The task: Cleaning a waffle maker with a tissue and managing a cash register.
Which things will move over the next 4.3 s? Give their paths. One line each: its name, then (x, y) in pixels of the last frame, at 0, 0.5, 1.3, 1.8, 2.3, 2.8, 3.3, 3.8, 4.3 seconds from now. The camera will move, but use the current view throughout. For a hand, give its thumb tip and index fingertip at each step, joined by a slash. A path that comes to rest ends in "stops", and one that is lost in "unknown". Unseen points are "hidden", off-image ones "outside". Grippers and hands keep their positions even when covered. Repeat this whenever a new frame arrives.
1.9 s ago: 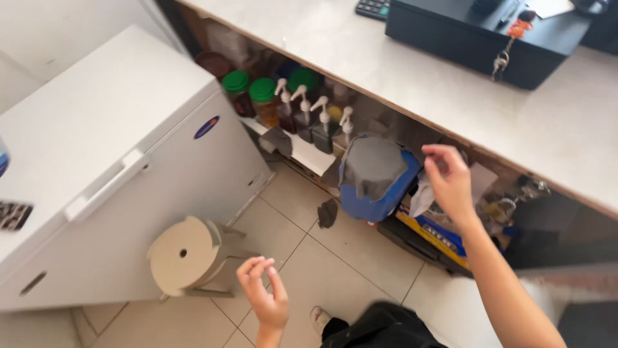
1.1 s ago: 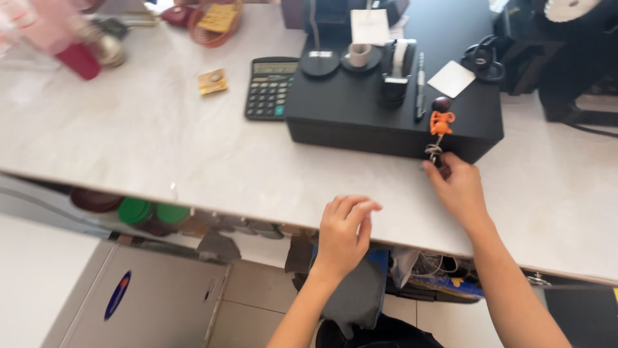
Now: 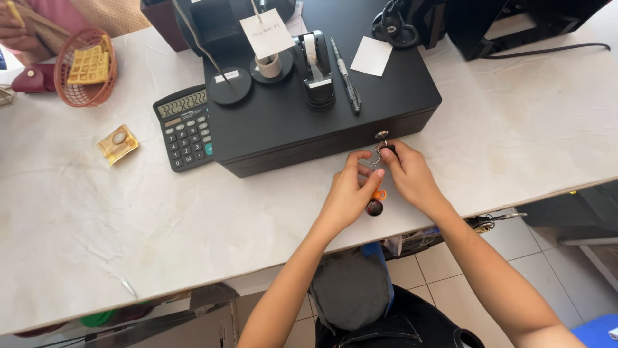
black cash drawer: (323, 150) (323, 150) (323, 150) (323, 150) (367, 206) (374, 230) (363, 207) stops
keys with orange keychain: (379, 174) (380, 174) (421, 218) (421, 218) hidden hidden hidden hidden hidden
left hand: (380, 175)/(370, 159) (378, 167)/(378, 155) (495, 239)/(498, 211) (496, 329)/(534, 233) (355, 270)/(349, 252) outside/(361, 331) (167, 204)/(152, 186) (161, 189)/(139, 179) (187, 184)/(173, 170)
right hand: (385, 150)/(376, 150) (382, 147)/(388, 144) (466, 240)/(486, 196) (460, 247)/(446, 243) (399, 322)/(377, 310) (438, 324)/(413, 302) (455, 292)/(436, 268) (467, 268)/(449, 245) (455, 265)/(439, 241)

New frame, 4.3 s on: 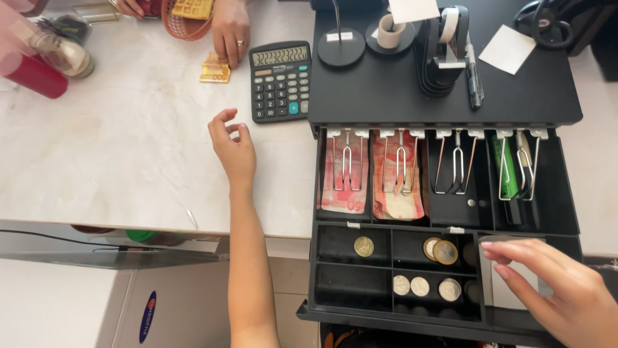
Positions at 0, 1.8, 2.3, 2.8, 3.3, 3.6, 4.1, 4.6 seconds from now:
left hand: (243, 127)/(234, 110) (181, 341)/(160, 340) outside outside outside outside outside outside

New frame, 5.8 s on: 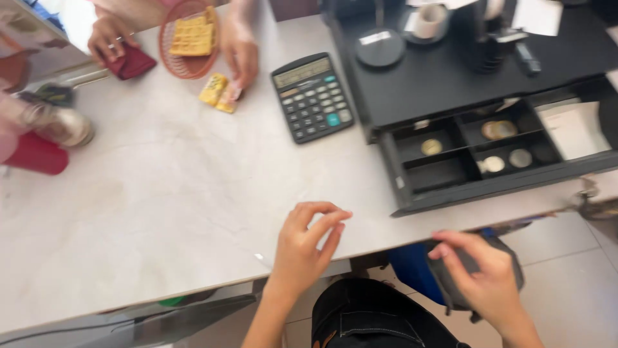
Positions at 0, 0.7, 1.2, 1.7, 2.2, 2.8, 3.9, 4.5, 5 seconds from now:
yellow banknote: (216, 92) (216, 92) (216, 92) (216, 92) (273, 127) (287, 142) (277, 178) (246, 178) (377, 147)
pink 50 banknote: (232, 93) hidden hidden hidden hidden hidden (242, 162) (225, 156) (364, 131)
gold-rimmed coin: (260, 132) (260, 132) (260, 132) (260, 132) (260, 132) (260, 132) (260, 132) (260, 151) hidden
left hand: (340, 224)/(347, 213) (251, 121)/(229, 102) (240, 127)/(223, 105) (264, 131)/(247, 111) (271, 129)/(268, 110) (276, 148)/(269, 132) (274, 183)/(274, 170) (251, 175)/(242, 161) (357, 160)/(370, 125)
right hand: (436, 254)/(432, 236) (289, 206)/(290, 208) (302, 208)/(304, 209) (339, 241)/(335, 242) (449, 204)/(441, 194) (536, 273)/(534, 252) (254, 96)/(254, 96) (287, 167)/(280, 154) (383, 121)/(384, 134)

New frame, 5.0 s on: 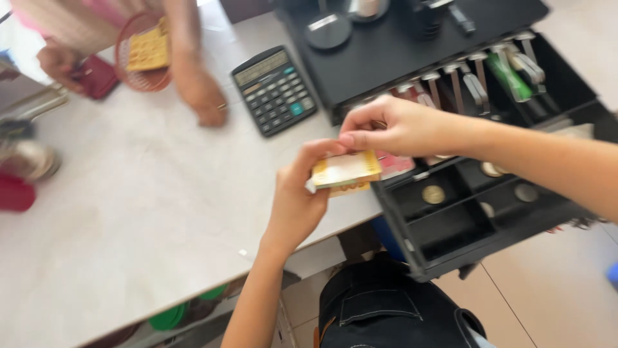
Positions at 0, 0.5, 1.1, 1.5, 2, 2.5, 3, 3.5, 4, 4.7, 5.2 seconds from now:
black cash drawer: (483, 169) (483, 169) (483, 169) (483, 169) (483, 169) (483, 169) (483, 169) (483, 169) (494, 130) (452, 67) (425, 86)
yellow banknote: (346, 171) (427, 104) (435, 107) (459, 108) (602, 106) (581, 175) (549, 176) (549, 176) (549, 176) hidden hidden
pink 50 banknote: (324, 160) (512, 106) (476, 114) (511, 119) outside outside (563, 157) (557, 158) (541, 130) hidden hidden
left hand: (331, 179)/(337, 146) (427, 90)/(407, 114) (433, 109)/(420, 51) (465, 100)/(451, 69) (590, 97)/(586, 71) (555, 161)/(597, 137) (566, 113)/(583, 102) (551, 207)/(571, 179) (484, 230)/(525, 184) (417, 89)/(404, 68) (421, 73)/(407, 60)
right hand: (350, 138)/(353, 150) (493, 97)/(528, 116) (468, 103)/(491, 80) (482, 124)/(488, 127) outside outside (558, 163)/(568, 151) (567, 178)/(569, 148) (561, 205)/(561, 190) (454, 65)/(460, 59) (456, 60)/(450, 46)

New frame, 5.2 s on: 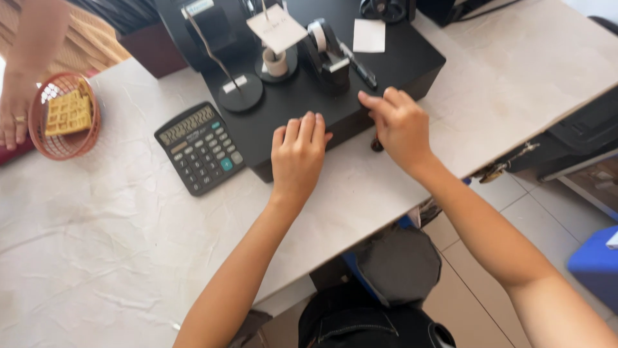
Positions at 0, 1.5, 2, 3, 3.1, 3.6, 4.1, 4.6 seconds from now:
black pen: (357, 66) (557, 119) (366, 198) (368, 189) (367, 180) (362, 188) (373, 191) (365, 182)
small white paper slip: (369, 36) (363, 106) (333, 220) (330, 214) (328, 214) (326, 214) (334, 216) (331, 214)
left hand: (332, 128)/(319, 115) (367, 130)/(367, 112) (354, 246)/(330, 222) (357, 252)/(350, 228) (356, 251)/(350, 227) (353, 250)/(350, 228) (351, 249)/(349, 229) (358, 252)/(349, 228)
right hand: (369, 109)/(361, 98) outside (384, 146)/(372, 166) (318, 206)/(336, 210) (319, 205)/(339, 211) (322, 205)/(344, 211) (321, 202)/(342, 208) (328, 204)/(348, 208)

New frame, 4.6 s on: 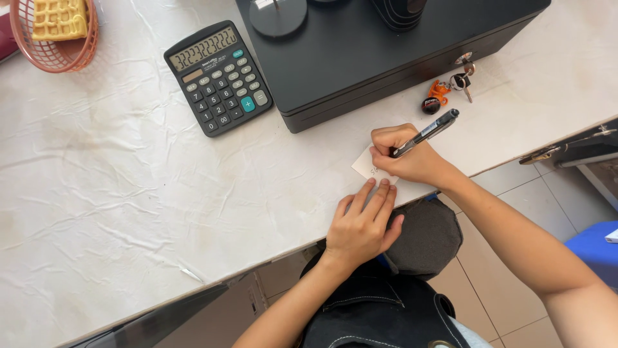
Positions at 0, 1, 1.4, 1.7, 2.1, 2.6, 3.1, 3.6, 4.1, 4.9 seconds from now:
black cash drawer: (401, 85) (401, 85) (401, 85) (401, 85) (449, 95) (475, 162) (491, 138) (438, 76) (430, 71) (392, 82)
keys with orange keychain: (448, 89) (448, 89) (448, 89) (457, 88) (482, 124) (542, 213) (541, 205) (484, 114) (450, 84) (437, 101)
black pen: (423, 134) outside outside stops
small white paper slip: (373, 167) (387, 173) (394, 183) (379, 165) (456, 120) (579, 136) (540, 139) hidden hidden hidden
left hand: (402, 213)/(395, 185) (398, 212)/(400, 197) (394, 205)/(399, 203) (380, 188)/(385, 189) (456, 145)/(467, 137) (568, 137)/(577, 131) (500, 258)/(537, 206) (411, 88)/(433, 69) (386, 80)/(408, 59) (284, 262)/(281, 268)
right hand: (371, 155)/(395, 163) outside outside (470, 72)/(478, 77) (495, 122)/(508, 123) (553, 216)/(550, 217) (549, 204)/(551, 196) (473, 102)/(480, 81) (471, 78)/(481, 67) (303, 285)/(287, 276)

